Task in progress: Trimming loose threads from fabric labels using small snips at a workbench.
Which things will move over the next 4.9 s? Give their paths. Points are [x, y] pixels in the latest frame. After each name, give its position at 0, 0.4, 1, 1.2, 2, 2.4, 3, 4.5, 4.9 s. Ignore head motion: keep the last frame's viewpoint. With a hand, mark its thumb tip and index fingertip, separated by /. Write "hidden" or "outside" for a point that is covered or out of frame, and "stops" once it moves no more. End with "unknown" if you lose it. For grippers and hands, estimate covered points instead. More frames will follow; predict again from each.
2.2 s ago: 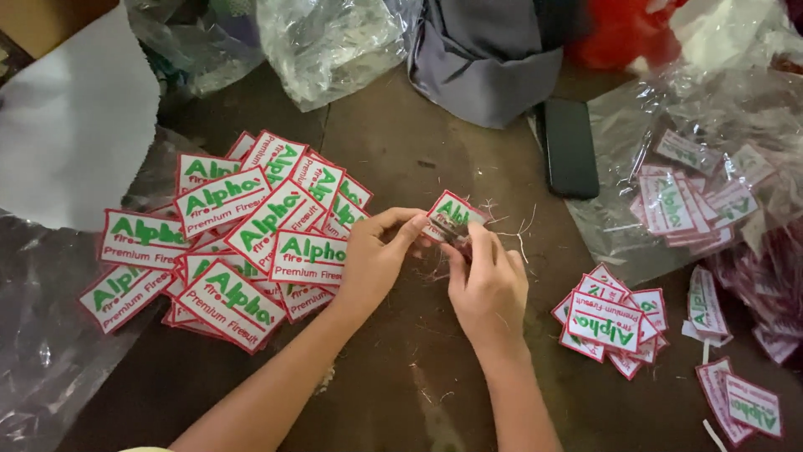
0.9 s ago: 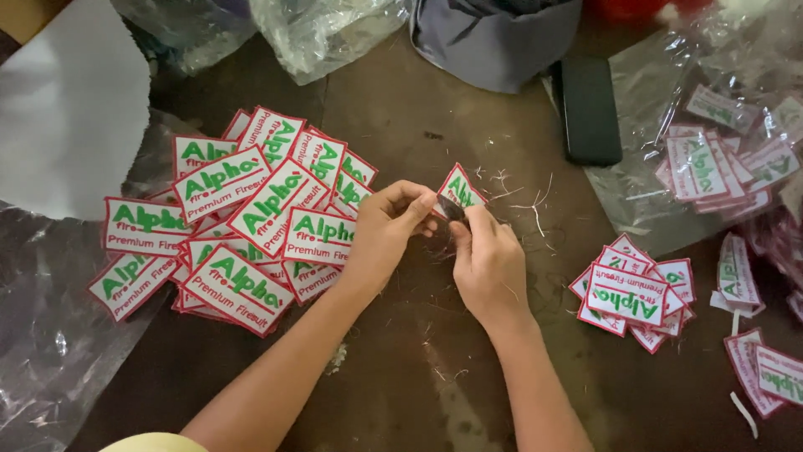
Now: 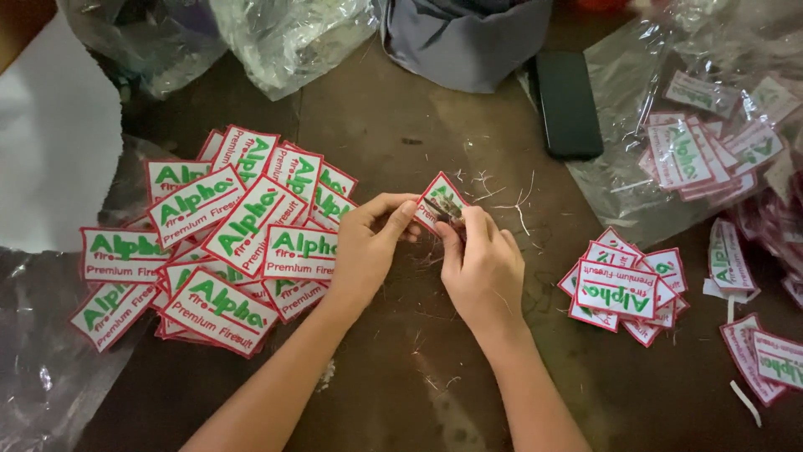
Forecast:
red-bordered Alpha fabric label: [444, 210] [445, 215] [440, 218] [445, 224] [435, 230] [438, 234] [428, 252] [424, 233] [427, 240]
small metal thread snips: [452, 216] [464, 204] [463, 213] [465, 209] [463, 209] [499, 221] [462, 229] [463, 217] [468, 219]
left hand: [411, 203]/[422, 199] [413, 207]/[427, 197] [402, 207]/[425, 190] [409, 211]/[431, 197] [400, 206]/[426, 189] [401, 208]/[421, 196] [414, 212]/[418, 222] [412, 206]/[415, 198] [422, 207]/[421, 198]
right hand: [437, 225]/[462, 222] [456, 219]/[470, 217] [448, 219]/[470, 213] [452, 219]/[473, 212] [450, 222]/[469, 225] [460, 218]/[461, 222] [458, 226]/[467, 255] [449, 225]/[477, 217] [453, 220]/[474, 217]

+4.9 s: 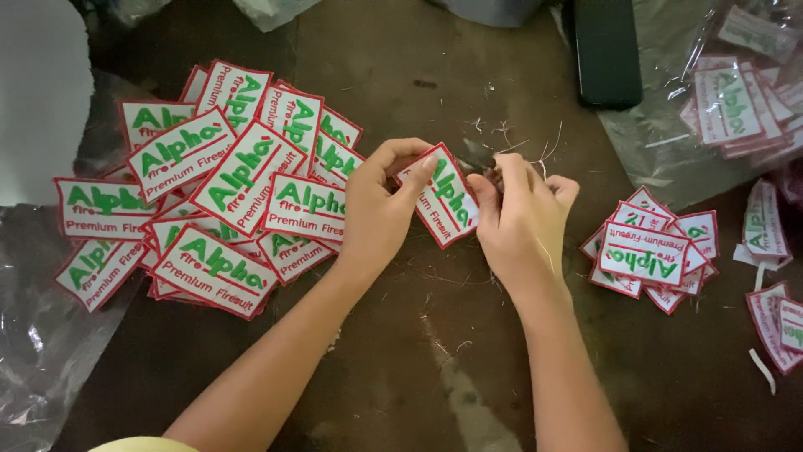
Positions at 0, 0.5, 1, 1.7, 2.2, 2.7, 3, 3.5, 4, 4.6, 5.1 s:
red-bordered Alpha fabric label: [440, 195] [436, 192] [432, 194] [430, 194] [434, 198] [442, 165] [444, 169] [422, 146] [432, 164] [427, 156] [418, 148]
small metal thread snips: [487, 172] [479, 180] [473, 182] [471, 185] [471, 183] [512, 181] [520, 176] [488, 162] [483, 163] [510, 171] [487, 164]
left hand: [436, 157]/[435, 148] [428, 154]/[426, 146] [428, 153]/[423, 146] [421, 152]/[422, 147] [425, 154]/[423, 149] [404, 146]/[394, 136] [457, 180]/[439, 163] [428, 154]/[428, 133] [443, 171]/[445, 154] [433, 165]/[440, 142] [431, 157]/[426, 134]
right hand: [470, 173]/[493, 170] [466, 184]/[485, 190] [460, 192]/[479, 197] [458, 190]/[477, 195] [462, 190]/[480, 200] [469, 185]/[483, 186] [493, 171]/[491, 197] [481, 169]/[493, 181] [480, 174]/[489, 185] [500, 167]/[501, 183] [475, 176]/[502, 177]

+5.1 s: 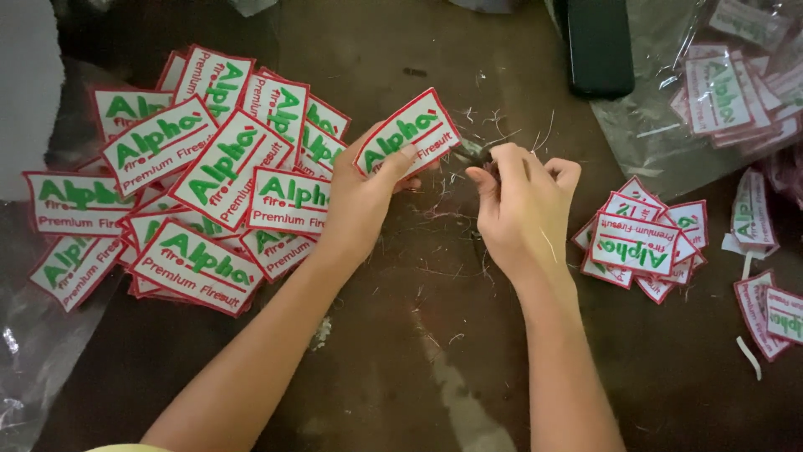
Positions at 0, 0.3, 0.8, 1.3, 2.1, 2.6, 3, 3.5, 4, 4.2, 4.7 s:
red-bordered Alpha fabric label: [406, 138] [412, 140] [414, 144] [408, 128] [427, 125] [426, 122] [427, 120] [446, 125] stops
small metal thread snips: [477, 154] [471, 157] [478, 158] [466, 164] [458, 159] [450, 161] stops
left hand: [420, 147]/[414, 124] [425, 152]/[420, 124] [430, 155]/[424, 129] [413, 156]/[410, 144] [428, 149]/[421, 128] [424, 145]/[415, 126] [420, 143]/[415, 126] [409, 148]/[422, 141] [419, 152]/[426, 149] [426, 154]/[430, 152] [425, 155]/[426, 143]
right hand: [465, 167]/[491, 167] [462, 170]/[484, 169] [472, 168]/[488, 178] [449, 173]/[479, 170] [446, 176]/[470, 167] [445, 178]/[463, 173] [449, 176]/[466, 178] [438, 181]/[464, 177] [438, 181]/[465, 184] [448, 178]/[468, 179] [445, 179]/[460, 180]

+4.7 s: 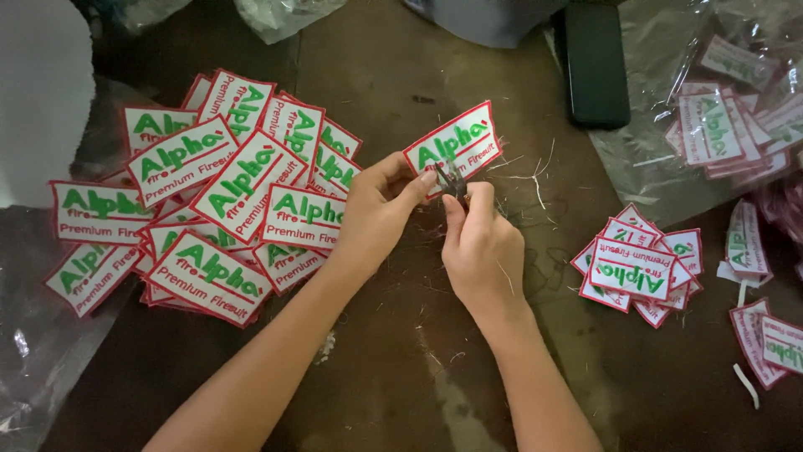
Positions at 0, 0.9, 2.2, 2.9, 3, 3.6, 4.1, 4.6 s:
red-bordered Alpha fabric label: [453, 148] [451, 159] [397, 128] [408, 135] [406, 135] [399, 125] [417, 122] [414, 120]
small metal thread snips: [455, 187] [516, 183] [494, 182] [461, 189] stops
left hand: [432, 176]/[433, 165] [420, 163]/[430, 161] [420, 164]/[416, 164] [424, 162]/[415, 150] [423, 161]/[414, 148] [426, 164]/[413, 153] [431, 172]/[429, 163] [427, 171]/[427, 161]
right hand: [450, 200]/[464, 201] [494, 184]/[508, 185] [480, 178]/[488, 178] [452, 195]/[464, 198] [456, 194]/[464, 198] [450, 191]/[470, 199] stops

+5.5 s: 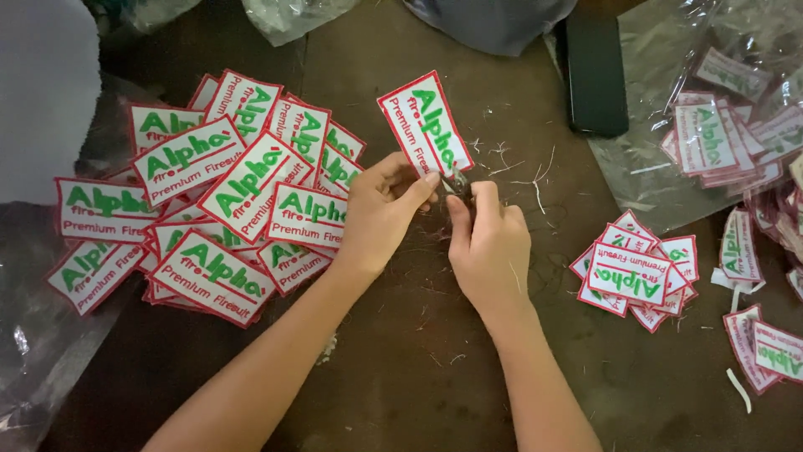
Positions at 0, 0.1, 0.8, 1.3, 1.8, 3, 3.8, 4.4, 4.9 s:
red-bordered Alpha fabric label: [425, 126] [427, 126] [442, 157] [458, 161] [455, 159] [452, 161] [459, 164] [462, 167] [453, 163]
small metal thread snips: [460, 190] [460, 189] [499, 201] [503, 186] [463, 190] [472, 185] [457, 191] [461, 194] [468, 193]
left hand: [436, 176]/[436, 164] [436, 177]/[436, 162] [462, 197]/[455, 176] [438, 173]/[437, 156] [433, 172]/[437, 154] [423, 165]/[435, 157] [424, 171]/[436, 176] [420, 171]/[432, 173] [425, 162]/[433, 160]
right hand: [452, 200]/[468, 202] [452, 201]/[468, 201] [484, 188]/[484, 197] [482, 185]/[511, 176] [451, 201]/[475, 196] [455, 194]/[479, 190] [447, 204]/[468, 197] [450, 204]/[470, 199] [454, 205]/[474, 203]

